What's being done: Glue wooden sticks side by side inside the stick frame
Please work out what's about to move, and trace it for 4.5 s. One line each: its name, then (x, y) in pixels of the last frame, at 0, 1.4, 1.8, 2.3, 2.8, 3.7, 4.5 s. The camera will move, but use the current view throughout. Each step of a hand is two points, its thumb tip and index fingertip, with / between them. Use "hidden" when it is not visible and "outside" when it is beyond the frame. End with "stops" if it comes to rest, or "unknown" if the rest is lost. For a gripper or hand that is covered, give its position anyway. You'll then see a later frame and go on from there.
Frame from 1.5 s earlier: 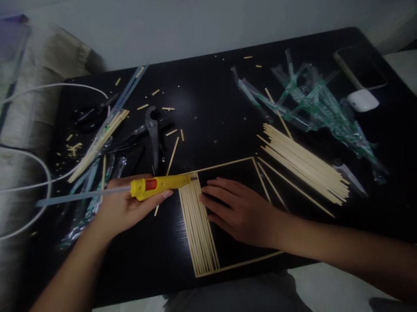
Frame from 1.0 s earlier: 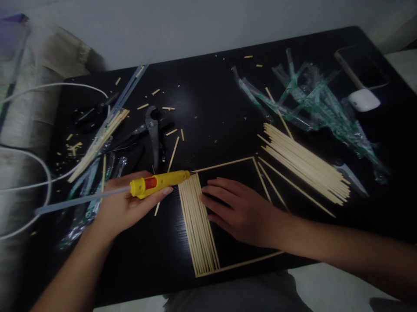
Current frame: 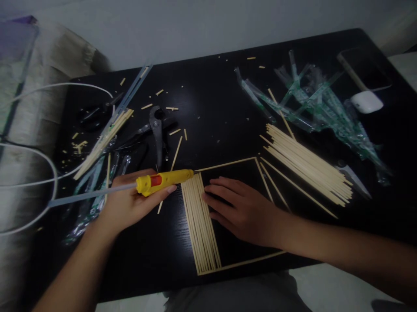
yellow hot glue gun: (164, 180) (164, 185) (163, 179) (161, 172) (176, 178) (184, 180) (186, 181)
left hand: (172, 187)/(160, 194) (173, 194)/(165, 198) (172, 187)/(163, 192) (176, 180)/(171, 176) (189, 185)/(174, 180) (195, 189)/(176, 182) (193, 189)/(178, 183)
right hand: (210, 209)/(203, 199) (210, 209)/(202, 200) (210, 208)/(202, 199) (208, 218)/(201, 205) (210, 222)/(198, 212) stops

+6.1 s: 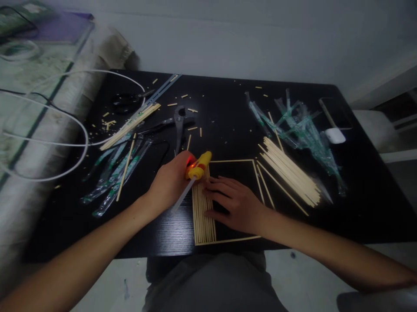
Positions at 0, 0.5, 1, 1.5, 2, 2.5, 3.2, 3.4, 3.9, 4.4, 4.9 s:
yellow hot glue gun: (199, 166) (197, 164) (181, 153) (178, 150) (176, 149) (178, 151) (181, 157) (180, 160) (183, 162) stops
thin wooden stick: (268, 192) (268, 192) (271, 199) (293, 164) (222, 208) (217, 202) (214, 201) stops
left hand: (198, 174)/(193, 168) (201, 171)/(193, 165) (191, 158)/(181, 160) (188, 155)/(176, 156) (188, 155)/(175, 156) (189, 156)/(179, 157) (191, 162)/(181, 166) (189, 164)/(176, 172) (191, 166)/(178, 173) (189, 167)/(180, 171) (191, 169)/(177, 175)
right hand: (204, 213)/(203, 196) (204, 211)/(202, 194) (267, 182)/(268, 179) (295, 157)/(291, 156) (224, 224)/(213, 219) (223, 203)/(212, 195) (216, 197)/(210, 190) stops

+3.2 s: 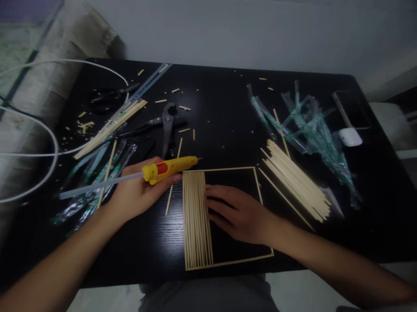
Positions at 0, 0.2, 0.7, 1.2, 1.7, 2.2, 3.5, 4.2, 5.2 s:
yellow hot glue gun: (169, 168) (168, 173) (172, 174) (168, 174) (170, 177) (172, 176) (169, 173) (168, 178) (179, 179)
left hand: (180, 174)/(169, 179) (177, 178)/(163, 186) (180, 179)/(166, 187) (177, 181)/(168, 183) (180, 184)/(165, 190) (180, 184)/(167, 191) (178, 182)/(170, 184) (176, 185)/(165, 190) (191, 185)/(178, 178)
right hand: (210, 213)/(203, 205) (209, 212)/(203, 206) (210, 211)/(204, 205) (210, 211)/(204, 205) (209, 210)/(204, 205) (209, 210)/(204, 205) (210, 210)/(205, 205) (209, 210)/(204, 205) (208, 212)/(205, 196)

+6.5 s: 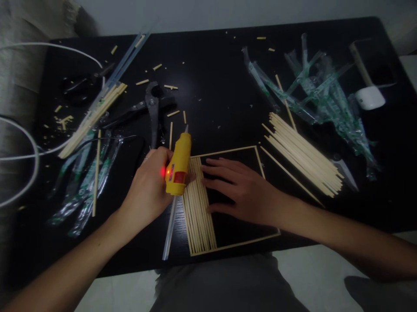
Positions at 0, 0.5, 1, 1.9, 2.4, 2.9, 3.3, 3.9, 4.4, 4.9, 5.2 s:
yellow hot glue gun: (179, 163) (179, 162) (180, 163) (160, 156) (140, 147) (131, 142) (132, 142) (145, 153) (155, 168) (164, 169) (164, 169)
thin wooden stick: (293, 177) (293, 177) (293, 177) (293, 178) (301, 159) (217, 214) (216, 203) (211, 204) stops
left hand: (194, 172)/(173, 167) (193, 172)/(174, 167) (194, 171)/(175, 167) (174, 160)/(168, 160) (158, 150)/(148, 157) (151, 144)/(147, 149) (151, 143)/(147, 148) (159, 156)/(151, 155) (169, 171)/(160, 174) (176, 172)/(161, 180) (177, 170)/(160, 180)
right hand: (205, 207)/(200, 185) (206, 207)/(200, 186) (206, 207)/(201, 186) (274, 162)/(277, 161) (297, 154)/(288, 147) (214, 230)/(206, 219) (228, 195)/(210, 189) (213, 190)/(200, 182) (211, 193)/(200, 181) (212, 190)/(201, 180) (212, 189)/(201, 181)

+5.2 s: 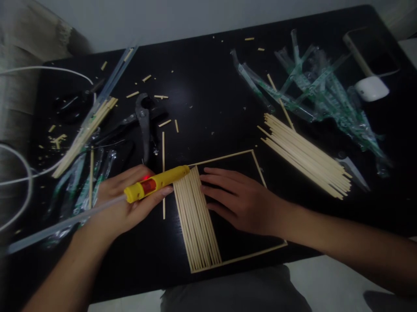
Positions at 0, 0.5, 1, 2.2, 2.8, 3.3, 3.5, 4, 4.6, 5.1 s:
left hand: (170, 184)/(153, 195) (168, 187)/(151, 196) (173, 191)/(162, 192) (170, 188)/(157, 197) (171, 188)/(159, 195) (169, 190)/(156, 197) (170, 191)/(154, 199) (168, 189)/(155, 197) (172, 193)/(159, 199) (171, 191)/(161, 195)

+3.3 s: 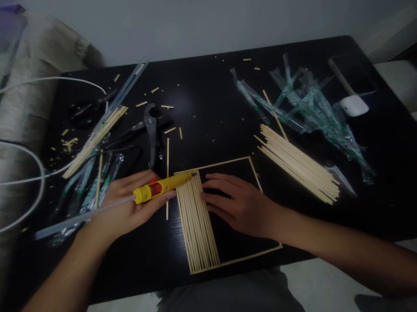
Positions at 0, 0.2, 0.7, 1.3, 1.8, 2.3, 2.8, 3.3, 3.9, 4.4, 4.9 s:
yellow hot glue gun: (162, 186) (164, 188) (163, 185) (165, 191) (165, 185) (163, 188) (164, 188) (165, 185) (169, 178) (165, 174) (170, 175)
left hand: (174, 191)/(161, 198) (174, 192)/(158, 200) (173, 190)/(160, 197) (176, 193)/(163, 200) (175, 192)/(165, 196) (174, 193)/(162, 197) (174, 193)/(163, 201) (176, 191)/(163, 200) (176, 182)/(169, 175) (179, 181)/(160, 178) (184, 184)/(163, 177)
right hand: (208, 204)/(200, 199) (208, 203)/(200, 199) (207, 203)/(201, 200) (207, 202)/(202, 199) (207, 202)/(202, 199) (207, 202)/(202, 200) (207, 203)/(202, 199) (207, 202)/(201, 199) (207, 207)/(202, 200) (206, 211)/(201, 199) (206, 212)/(201, 198)

